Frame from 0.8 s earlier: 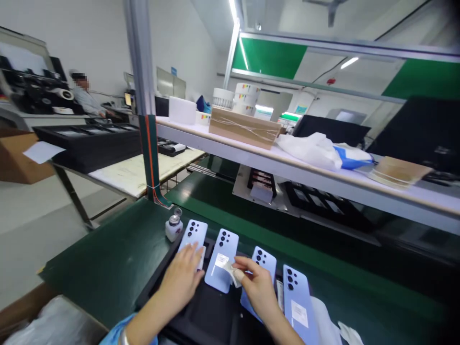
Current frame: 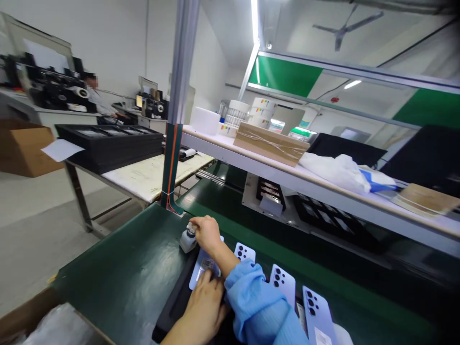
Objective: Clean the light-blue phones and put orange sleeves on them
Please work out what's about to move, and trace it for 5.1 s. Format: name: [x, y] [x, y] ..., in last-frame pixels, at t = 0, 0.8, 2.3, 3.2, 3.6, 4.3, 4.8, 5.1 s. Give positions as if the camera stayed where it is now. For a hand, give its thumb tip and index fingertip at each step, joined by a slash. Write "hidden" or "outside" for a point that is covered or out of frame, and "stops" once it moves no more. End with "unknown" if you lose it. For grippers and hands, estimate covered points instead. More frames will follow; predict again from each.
white cleaning wipe: [192, 226] [284, 282] [286, 256] [299, 295] [304, 272] [303, 329] [304, 325] [296, 344]
light-blue phone: [244, 255] [261, 284] [257, 274] [272, 286] [277, 328] [262, 291] [264, 289] [266, 288]
left hand: [225, 307]/[229, 276] [257, 311]/[256, 294] [254, 288]/[253, 278] [266, 299]/[263, 283] [279, 301]/[276, 291] [261, 276]/[265, 281] unknown
right hand: [198, 226]/[190, 221] [287, 288]/[285, 279] [286, 249]/[283, 245] [300, 288]/[297, 284] [313, 285]/[311, 281] [313, 342]/[319, 340] outside outside

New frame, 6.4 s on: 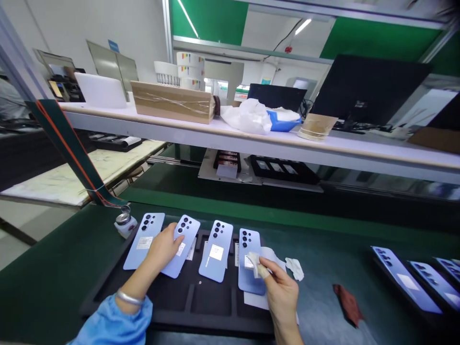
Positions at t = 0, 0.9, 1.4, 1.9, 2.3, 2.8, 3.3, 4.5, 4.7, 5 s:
white cleaning wipe: [255, 264] [234, 273] [228, 231] [222, 258] [240, 217] [245, 223] [239, 242] [221, 262] [227, 267] [202, 289]
light-blue phone: [216, 251] [234, 248] [227, 249] [228, 248] [225, 246] [234, 239] [230, 256] [213, 264] [215, 254] [215, 252]
left hand: [183, 234]/[182, 227] [223, 282]/[226, 265] [216, 277]/[220, 267] [216, 278]/[220, 270] [215, 272]/[217, 265] [227, 245]/[226, 245] [224, 266]/[228, 259] [217, 249]/[220, 250] [215, 241]/[219, 245] [212, 238]/[216, 240]
right hand: [260, 266]/[261, 258] [246, 282]/[238, 277] [238, 245]/[224, 240] [234, 256]/[222, 253] [244, 212]/[238, 211] [249, 223]/[247, 217] [248, 243]/[241, 234] [233, 259]/[231, 254] [238, 281]/[237, 279] [217, 317]/[204, 302]

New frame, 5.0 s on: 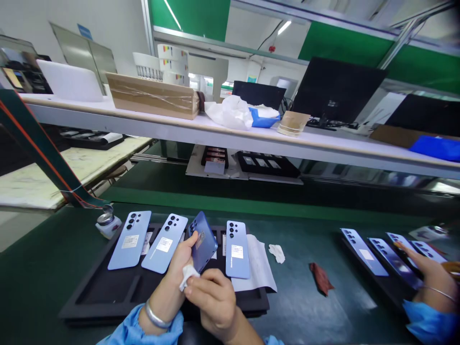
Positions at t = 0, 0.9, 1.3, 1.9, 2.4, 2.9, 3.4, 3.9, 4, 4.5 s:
white cleaning wipe: [188, 275] [254, 263] [255, 265] [243, 262] [243, 258] [255, 215] [251, 225] [256, 219] [260, 216] [240, 255]
light-blue phone: [237, 249] [237, 249] [248, 243] [247, 243] [247, 242] [247, 245] [246, 246] [244, 245] [241, 245] [231, 252]
left hand: [199, 230]/[203, 231] [215, 236]/[209, 219] [243, 252]/[232, 233] [243, 272]/[243, 270] [239, 275]/[242, 271] [236, 272]/[237, 262] [236, 268]/[236, 263] [245, 229]/[240, 232] [244, 233]/[240, 236] [235, 240]/[233, 242]
right hand: [203, 298]/[190, 286] [260, 269]/[258, 263] [262, 268]/[262, 262] [256, 271]/[247, 264] [256, 267]/[244, 260] [257, 217]/[253, 215] [252, 220]/[253, 221] [259, 220]/[258, 216] [262, 218]/[261, 215] [254, 257]/[250, 260]

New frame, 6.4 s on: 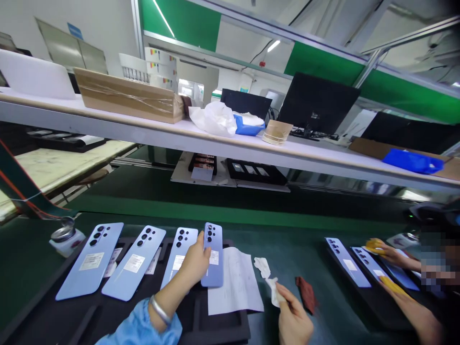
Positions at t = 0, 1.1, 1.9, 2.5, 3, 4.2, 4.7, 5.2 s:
white cleaning wipe: [274, 291] [233, 281] [194, 274] [194, 282] [195, 274] [162, 278] [158, 260] [75, 247]
left hand: [210, 247]/[207, 232] [199, 280]/[201, 280] [190, 271]/[198, 255] [183, 283]/[182, 278] [193, 271]/[193, 267] [158, 278]/[172, 267] [66, 282]/[73, 263] [75, 309]/[96, 276]
right hand: [280, 291]/[278, 286] [237, 279]/[243, 272] [195, 270]/[203, 257] [210, 265]/[210, 260] [202, 272]/[209, 262] unknown

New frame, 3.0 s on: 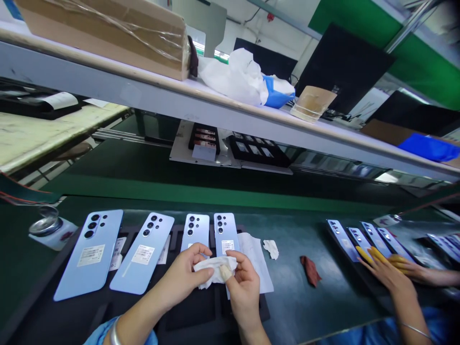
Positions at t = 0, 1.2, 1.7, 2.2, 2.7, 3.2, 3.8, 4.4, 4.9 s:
white cleaning wipe: [215, 268] [184, 281] [173, 256] [63, 248] [77, 252] [71, 248] [76, 237] [92, 225] [91, 238]
left hand: [214, 266]/[212, 259] [180, 283]/[193, 267] [60, 286]/[64, 262] [79, 310]/[98, 274] [85, 314]/[106, 275] [94, 302]/[94, 277] [88, 296]/[98, 278] [91, 297]/[93, 277] [86, 302]/[91, 278]

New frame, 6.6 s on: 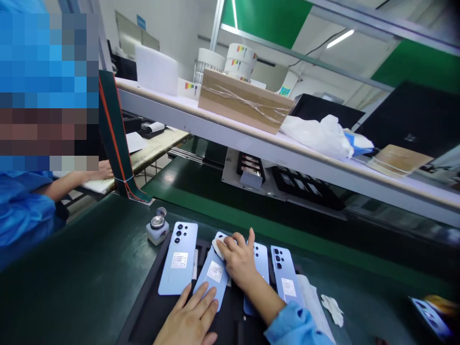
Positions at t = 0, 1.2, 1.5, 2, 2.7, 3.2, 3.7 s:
white cleaning wipe: [218, 248] [226, 244] [227, 253] [235, 260] [254, 268] [256, 265] [261, 260]
left hand: [206, 332]/[220, 306] [209, 326]/[223, 308] [207, 325]/[223, 308] [207, 326]/[223, 308] outside/[266, 338] stops
right hand: [224, 255]/[218, 247] [230, 250]/[225, 242] [230, 256]/[225, 247] [246, 259]/[236, 252] [260, 272]/[253, 262] [259, 261]/[253, 252] [264, 256]/[259, 248]

